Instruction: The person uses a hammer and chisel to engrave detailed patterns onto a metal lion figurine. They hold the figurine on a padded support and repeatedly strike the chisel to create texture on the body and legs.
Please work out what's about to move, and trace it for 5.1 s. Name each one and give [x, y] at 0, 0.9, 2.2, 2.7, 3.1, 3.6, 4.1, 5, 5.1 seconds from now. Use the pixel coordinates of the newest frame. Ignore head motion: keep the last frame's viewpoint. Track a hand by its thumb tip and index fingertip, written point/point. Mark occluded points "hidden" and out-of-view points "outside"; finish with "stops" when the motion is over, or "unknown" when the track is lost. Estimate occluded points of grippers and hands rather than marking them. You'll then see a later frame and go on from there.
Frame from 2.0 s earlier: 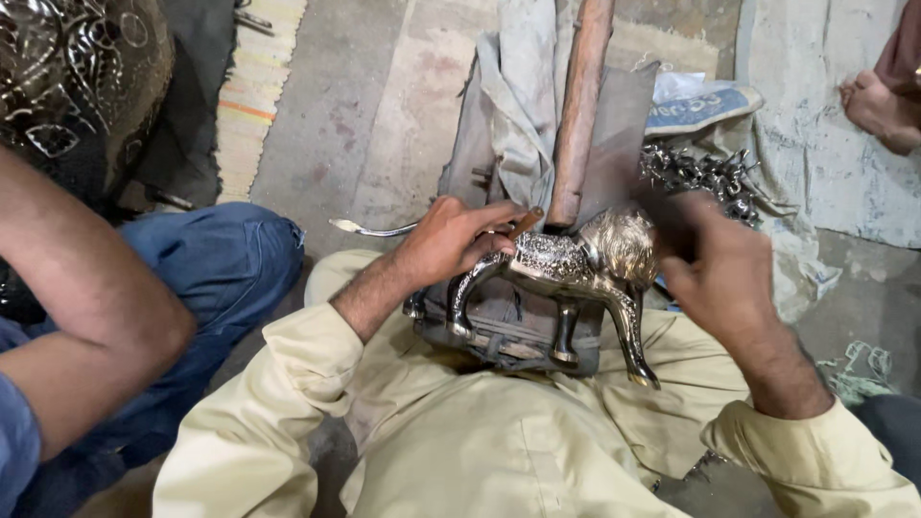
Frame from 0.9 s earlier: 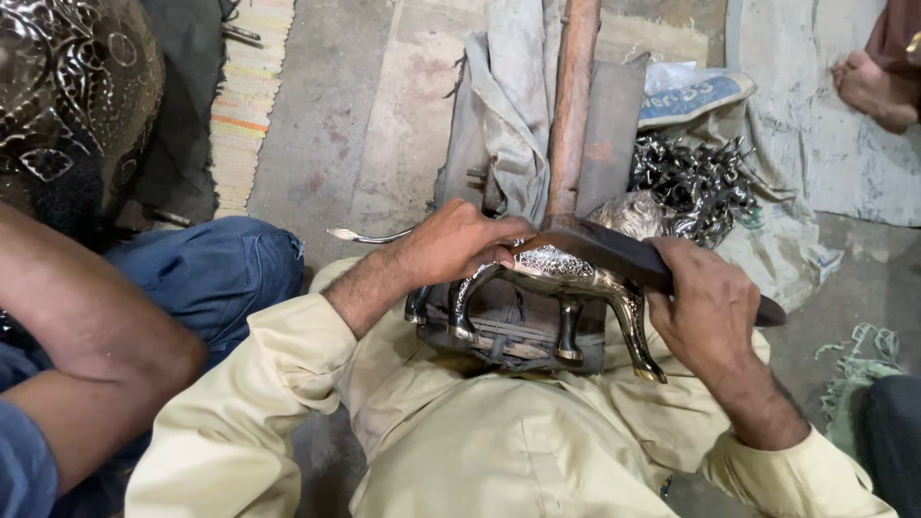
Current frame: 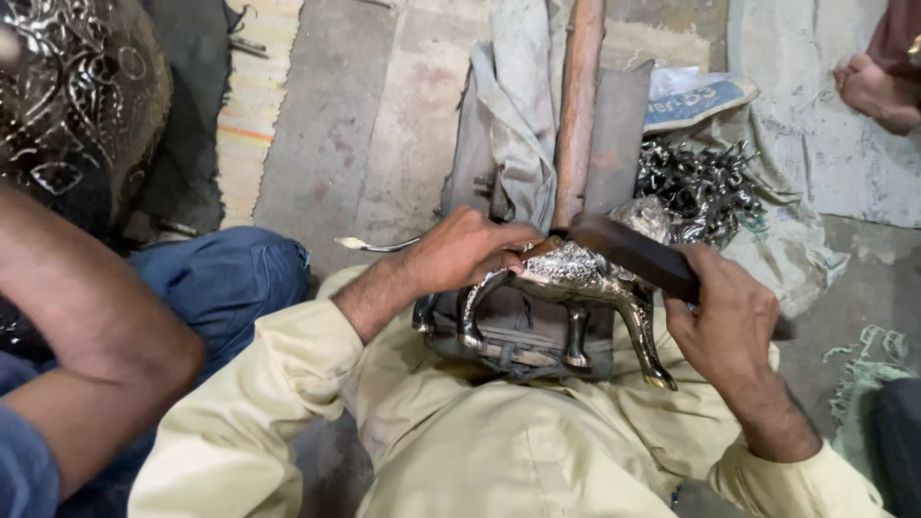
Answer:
dark flat wooden hammer bar: [665, 269] [640, 315] [687, 301] [652, 302] [609, 262] [587, 153] [613, 134] [603, 117] [577, 126]
small chisel: [540, 249] [535, 260] [537, 274] [515, 236] [445, 241] [442, 245] [446, 240] [436, 242] [439, 247]
left hand: [520, 263]/[543, 233] [518, 275]/[542, 251] [501, 276]/[551, 255] [515, 258]/[531, 223] [474, 252]/[454, 242] [469, 251]/[446, 250] [470, 253]/[447, 251] [461, 251]/[438, 244] [462, 256]/[445, 242]
right hand: [673, 288]/[677, 249] [617, 356]/[657, 314] [667, 345]/[681, 285] [670, 350]/[674, 283] [624, 305]/[635, 267] [547, 198]/[520, 154] [559, 152]/[541, 140] [564, 135]/[528, 127] [556, 143]/[524, 117]

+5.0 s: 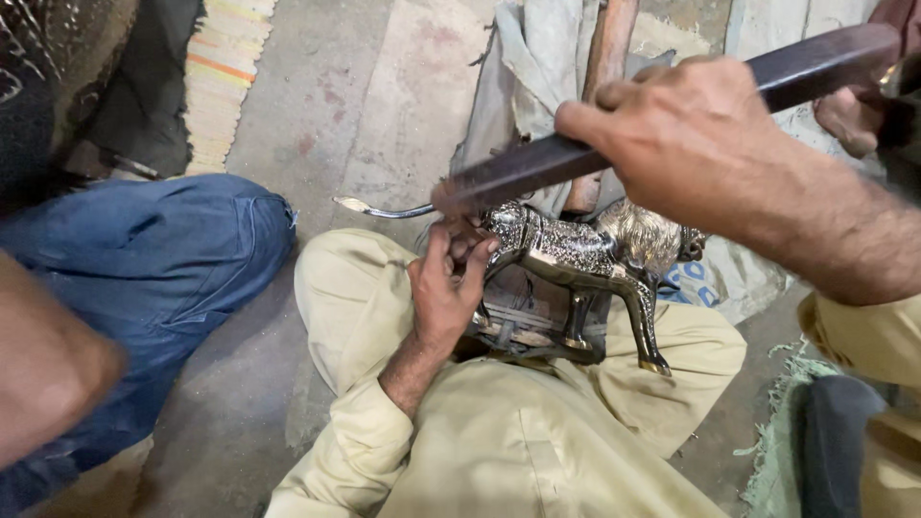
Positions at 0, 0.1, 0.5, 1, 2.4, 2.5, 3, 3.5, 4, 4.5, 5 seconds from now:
dark flat wooden hammer bar: [662, 119] [638, 126] [681, 139] [676, 140] [614, 153] [633, 141] [621, 120] [586, 113] [613, 127] [631, 141] [617, 146]
small chisel: [465, 230] [467, 235] [471, 244] [474, 245] [475, 216] [473, 216] [481, 211] [473, 204] [478, 201] [487, 207] [490, 210]
left hand: [490, 242]/[467, 232] [490, 246]/[474, 231] [492, 245]/[474, 237] [489, 243]/[475, 234] [498, 230]/[477, 208] [494, 232]/[470, 223] [501, 226]/[476, 210] [494, 221]/[470, 202] [490, 227]/[472, 208] [496, 231]/[475, 206] [500, 231]/[484, 201]
right hand: [619, 133]/[581, 121] [613, 140]/[585, 111] [630, 151]/[595, 135] [628, 147]/[599, 131] [601, 165]/[596, 131] [602, 150]/[593, 132] [606, 131]/[584, 108] [594, 130]/[583, 101] [613, 148]/[597, 124] [620, 150]/[605, 135] [623, 158]/[610, 139]

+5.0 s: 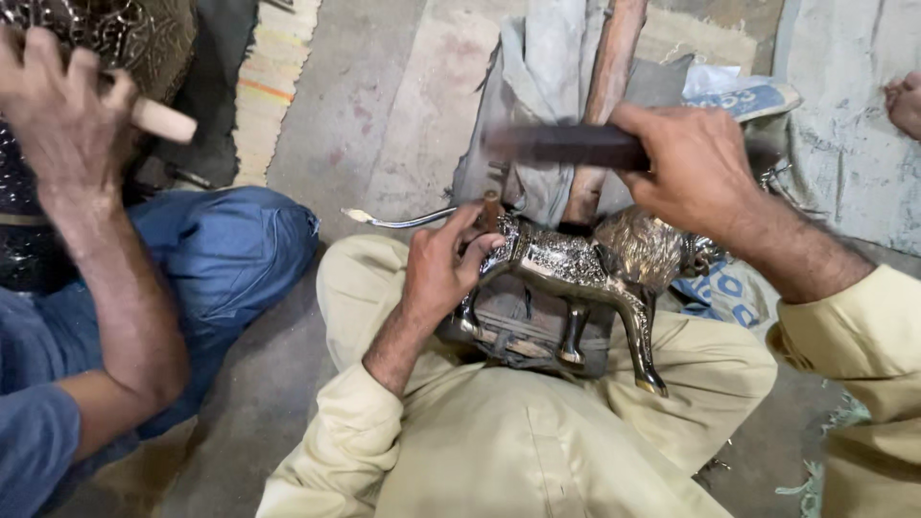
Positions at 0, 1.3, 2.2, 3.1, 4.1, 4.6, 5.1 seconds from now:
dark flat wooden hammer bar: [627, 148] [648, 155] [669, 164] [640, 142] [659, 171] [654, 148] [661, 122]
small chisel: [491, 211] [492, 212] [500, 217] [467, 181] [509, 206] stops
left hand: [499, 233]/[485, 202] [494, 234]/[485, 201] [492, 235]/[496, 200] [475, 208]/[472, 172] [506, 233]/[508, 196] stops
right hand: [633, 161]/[620, 140] [644, 163]/[632, 141] [655, 185]/[641, 149] [643, 187]/[655, 164] [656, 188]/[647, 155] [664, 175]/[670, 142] [658, 173]/[691, 154]

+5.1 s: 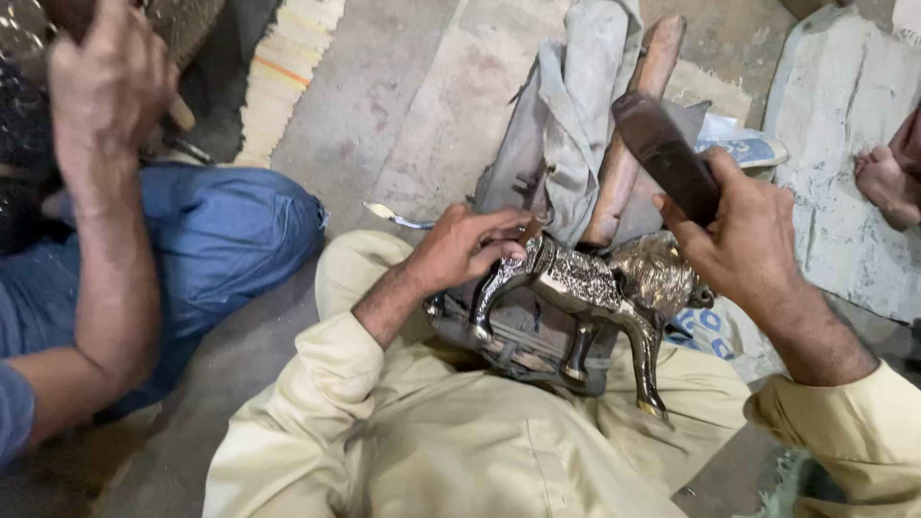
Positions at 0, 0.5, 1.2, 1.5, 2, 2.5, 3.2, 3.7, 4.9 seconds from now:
dark flat wooden hammer bar: [673, 164] [704, 219] [651, 223] [676, 199] [708, 234] [716, 236] [706, 245] [698, 220] [624, 222]
small chisel: [530, 230] [532, 231] [540, 224] [549, 227] [549, 229] [556, 226] [559, 236] [556, 243] [501, 216]
left hand: [525, 255]/[533, 215] [520, 253]/[535, 216] [539, 247]/[545, 206] [534, 250]/[546, 216] [533, 248]/[544, 214] [545, 247]/[555, 212] [547, 255]/[561, 221] [544, 260]/[562, 226] [516, 241]/[500, 224]
right hand: [668, 209]/[699, 195] [685, 232]/[681, 194] [642, 272]/[659, 254] [671, 243]/[693, 204] [694, 248]/[687, 207] [701, 251]/[705, 208] [699, 260]/[703, 222] [691, 259]/[713, 227] [631, 259]/[635, 213]

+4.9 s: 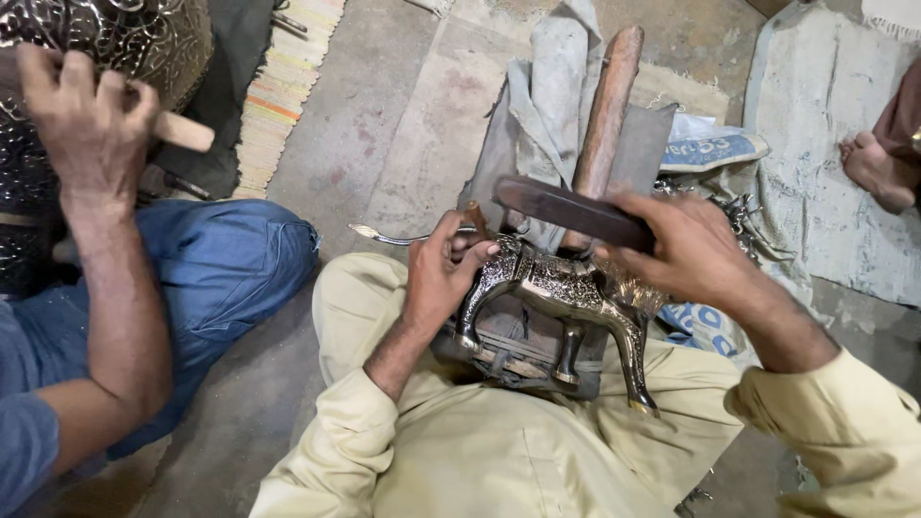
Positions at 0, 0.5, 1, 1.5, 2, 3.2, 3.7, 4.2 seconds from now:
dark flat wooden hammer bar: [597, 220] [594, 159] [561, 145] [532, 129] [515, 137] [601, 172] [670, 182] [652, 472]
small chisel: [478, 222] [476, 219] [475, 223] [478, 218] [480, 214] [490, 220] [426, 222] [426, 253]
left hand: [493, 245]/[477, 229] [493, 240]/[474, 220] [491, 241]/[474, 217] [489, 246]/[475, 220] [485, 247]/[476, 220] [490, 249]/[481, 216] [443, 244]/[436, 219] [436, 268]/[441, 259]
right hand: [606, 255]/[607, 211] [575, 168]/[545, 144] [563, 170]/[551, 139] [552, 173]/[551, 144] [546, 172]/[540, 143] [614, 182]/[583, 160] [661, 245]/[674, 210] [679, 414]/[673, 410]

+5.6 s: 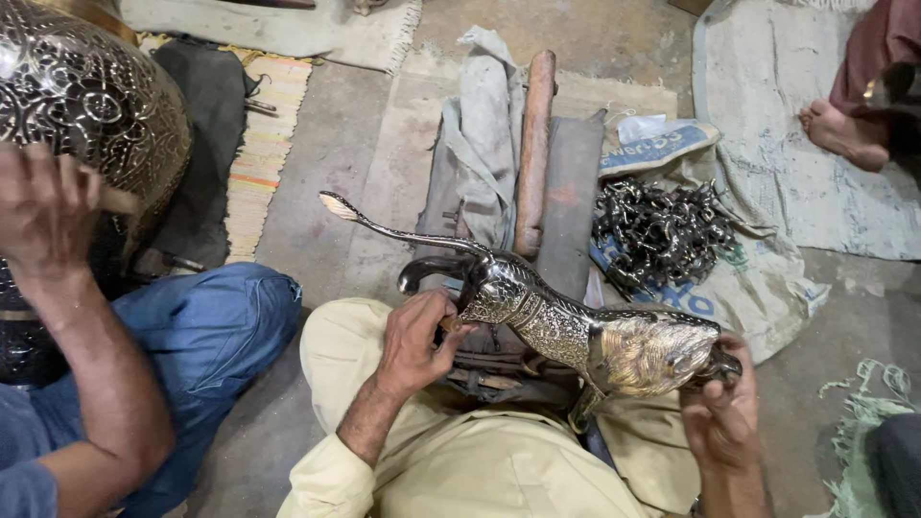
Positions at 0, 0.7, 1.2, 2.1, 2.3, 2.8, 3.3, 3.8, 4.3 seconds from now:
metal lion figurine: [564, 329] [527, 298] [505, 278] [529, 256] [538, 260] [537, 270] [515, 246] [505, 239] [511, 246]
small chisel: [448, 322] [436, 353] [426, 322] hidden hidden hidden [391, 337] [410, 362] [381, 340]
left hand: [464, 328]/[447, 318] [456, 336]/[436, 347] [447, 315]/[426, 314] [448, 324]/[444, 327] [454, 329]/[453, 327] [450, 345]/[434, 350] [418, 347]/[393, 327] [428, 357]/[414, 352] [381, 348]/[384, 325]
right hand: [717, 383]/[719, 333] [690, 233]/[686, 237] [660, 233]/[649, 219] [673, 162]/[661, 160] [677, 159]/[664, 159] [692, 178]/[660, 173] [624, 125]/[618, 141] [580, 84]/[569, 104] [651, 214]/[639, 203]

